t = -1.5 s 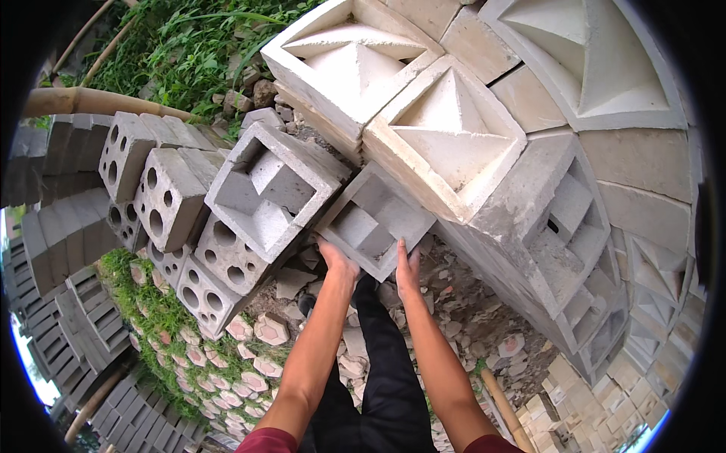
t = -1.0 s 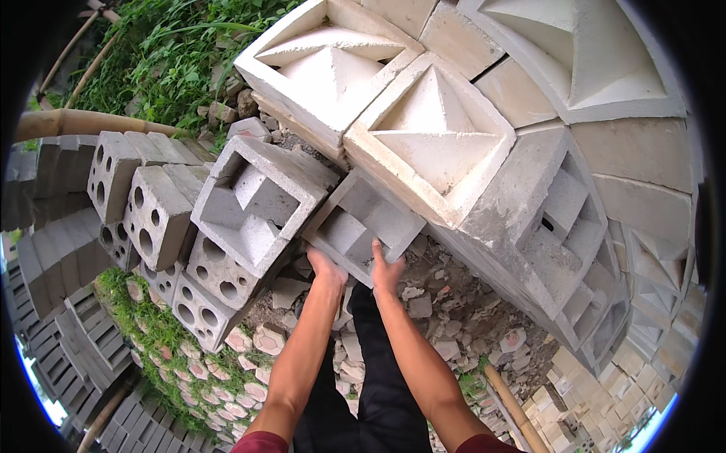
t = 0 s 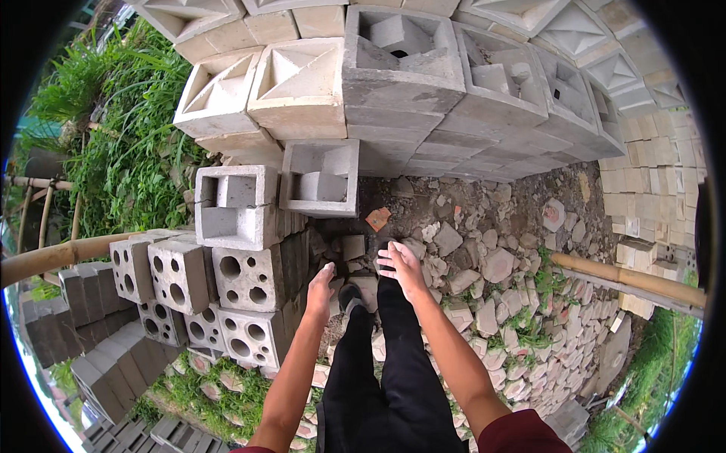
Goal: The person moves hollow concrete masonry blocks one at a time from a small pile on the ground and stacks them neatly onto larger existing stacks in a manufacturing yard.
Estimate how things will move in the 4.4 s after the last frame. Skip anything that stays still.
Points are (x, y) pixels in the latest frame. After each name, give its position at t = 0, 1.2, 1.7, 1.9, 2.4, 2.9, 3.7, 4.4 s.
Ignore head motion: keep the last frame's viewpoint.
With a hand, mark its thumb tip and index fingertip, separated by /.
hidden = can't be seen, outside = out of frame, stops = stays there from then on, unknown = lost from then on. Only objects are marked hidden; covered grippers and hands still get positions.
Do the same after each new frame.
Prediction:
left hand: (328, 266)/(332, 263) (496, 440)/(492, 436) (512, 451)/(508, 450) (527, 445)/(522, 444) (565, 435)/(560, 433) (582, 434)/(579, 433) (574, 441)/(570, 440) (580, 439)/(577, 439)
right hand: (392, 245)/(387, 244) (470, 447)/(465, 441) outside outside/(501, 452) outside/(538, 450) (568, 449)/(566, 446) (558, 450)/(556, 448) (568, 451)/(567, 449)

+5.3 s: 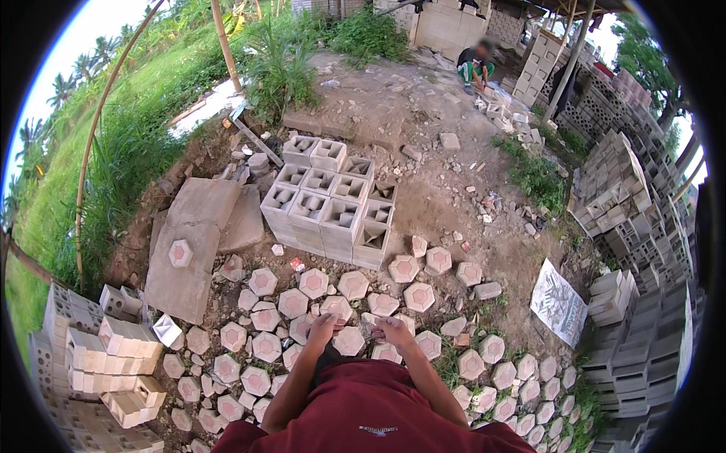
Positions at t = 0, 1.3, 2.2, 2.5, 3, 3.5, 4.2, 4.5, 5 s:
grey square concrete breeze block: (341, 216) (341, 216) (341, 216) (340, 224) (341, 219) (351, 175) (363, 187) (369, 183) (368, 198)
left hand: (335, 314)/(341, 317) (315, 206)/(319, 211) (325, 228)/(323, 237) (329, 233)/(327, 239) (332, 229)/(328, 231) (314, 173)/(323, 185) (346, 168)/(357, 178) (354, 162)/(365, 172) (371, 169)/(378, 184)
right hand: (378, 319)/(374, 322) (348, 201)/(346, 206) (348, 222)/(358, 229) (348, 233)/(361, 228) (352, 233)/(361, 227) (361, 193)/(368, 189) (399, 191)/(393, 195) (412, 194)/(400, 194) (393, 226)/(390, 218)

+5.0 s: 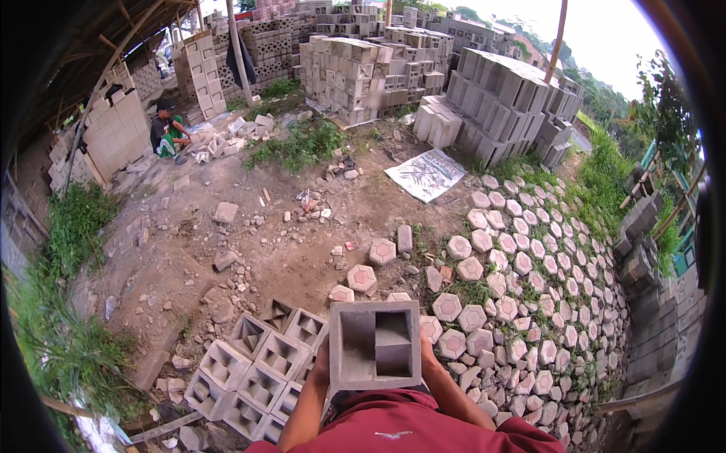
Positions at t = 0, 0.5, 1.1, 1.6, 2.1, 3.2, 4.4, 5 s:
grey square concrete breeze block: (375, 345) (427, 344) (516, 350) (557, 314) (573, 296) (623, 275) (641, 248) (652, 253)
left hand: (331, 334)/(350, 329) (393, 322)/(403, 329) (496, 321)/(498, 327) (546, 294)/(545, 303) (564, 277)/(562, 286) (618, 254)/(615, 265) (632, 236)/(631, 242) (646, 246)/(645, 253)
right hand: (416, 322)/(396, 324) (471, 343)/(451, 341) (543, 370)/(527, 363) (572, 340)/(561, 334) (587, 317)/(573, 312) (627, 297)/(624, 295) (649, 263)/(642, 261) (656, 262)/(652, 265)

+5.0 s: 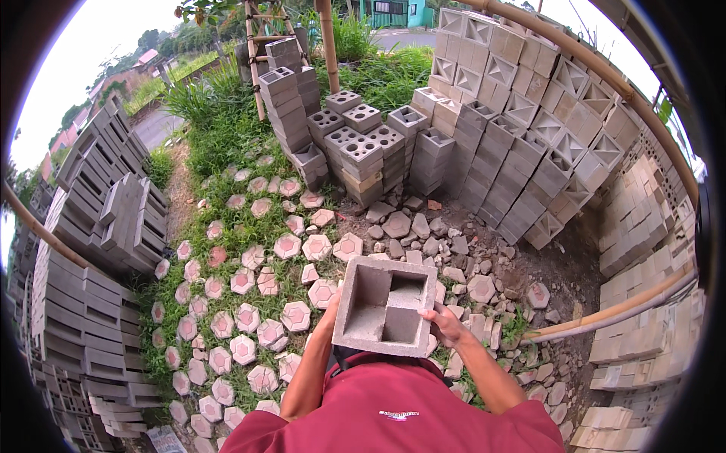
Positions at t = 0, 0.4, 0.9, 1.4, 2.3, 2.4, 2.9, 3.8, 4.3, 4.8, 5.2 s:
grey square concrete breeze block: (386, 306) (373, 237) (369, 201) (388, 199) (434, 144) (435, 141) (438, 135) stops
left hand: (347, 284)/(363, 285) (345, 213)/(359, 223) (345, 188)/(354, 203) (370, 195)/(368, 210) (410, 149)/(418, 152) (411, 145)/(418, 147) (416, 139)/(423, 141) (416, 136)/(421, 144) (417, 159)/(423, 171) (429, 207)/(424, 216) (443, 247)/(440, 253)
right hand: (423, 313)/(415, 302) (396, 257)/(398, 260) (386, 219)/(384, 221) (399, 222)/(398, 226) (440, 157)/(441, 161) (441, 153)/(442, 157) (446, 143)/(447, 148) (448, 140)/(450, 149) (443, 201)/(444, 207) (395, 269)/(393, 278) (334, 275)/(330, 281)

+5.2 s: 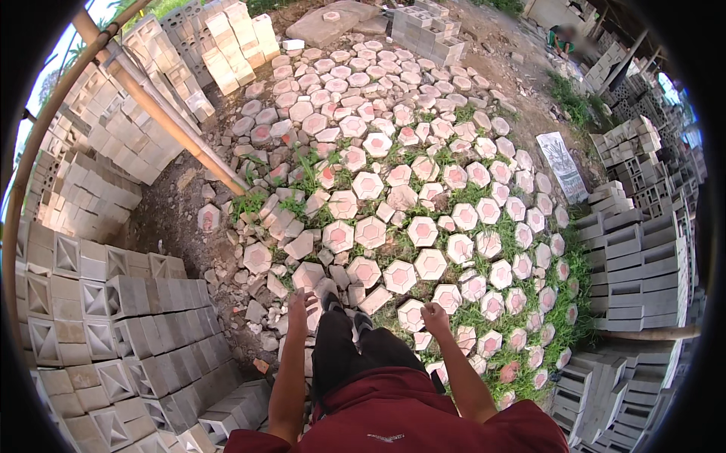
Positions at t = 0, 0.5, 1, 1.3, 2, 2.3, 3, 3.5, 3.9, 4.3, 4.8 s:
left hand: (302, 290)/(305, 290) (331, 216)/(334, 217) (367, 101)/(371, 107) (384, 87)/(388, 93) (386, 51)/(389, 55) (375, 32)/(378, 35) (365, 8)/(368, 12) outside outside outside outside
right hand: (422, 308)/(427, 305) (438, 242)/(440, 243) (428, 135)/(429, 137) (441, 113)/(442, 117) (422, 65)/(424, 68) (408, 40)/(410, 44) (402, 17)/(402, 19) outside outside outside outside

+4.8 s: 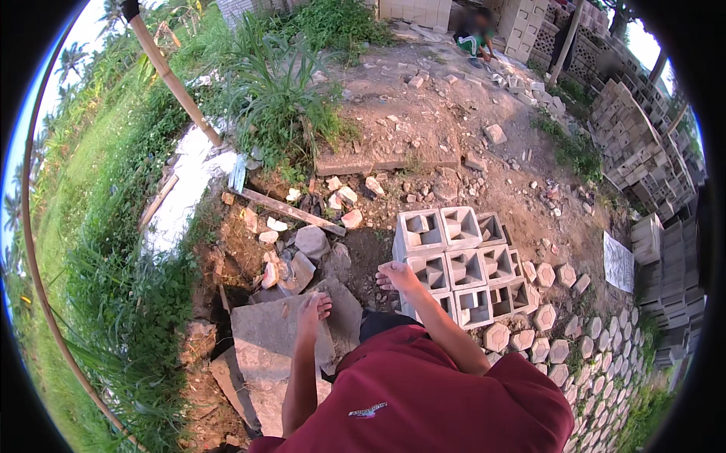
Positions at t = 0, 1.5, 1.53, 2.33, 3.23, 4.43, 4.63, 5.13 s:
grey square concrete breeze block: (421, 231) (421, 231) (421, 231) (417, 236) (408, 227) (436, 434) (475, 449) (545, 450)
left hand: (312, 296)/(320, 296) (414, 198)/(412, 202) (413, 201)/(411, 204) (405, 226)/(418, 221) (443, 222)/(431, 236) (474, 413)/(458, 423) (509, 421)/(496, 430) (572, 425)/(561, 434)
right hand: (381, 269)/(380, 273) (419, 260)/(422, 271) (418, 257)/(422, 269) (411, 255)/(426, 262) (382, 261)/(372, 276) outside/(417, 452) outside outside

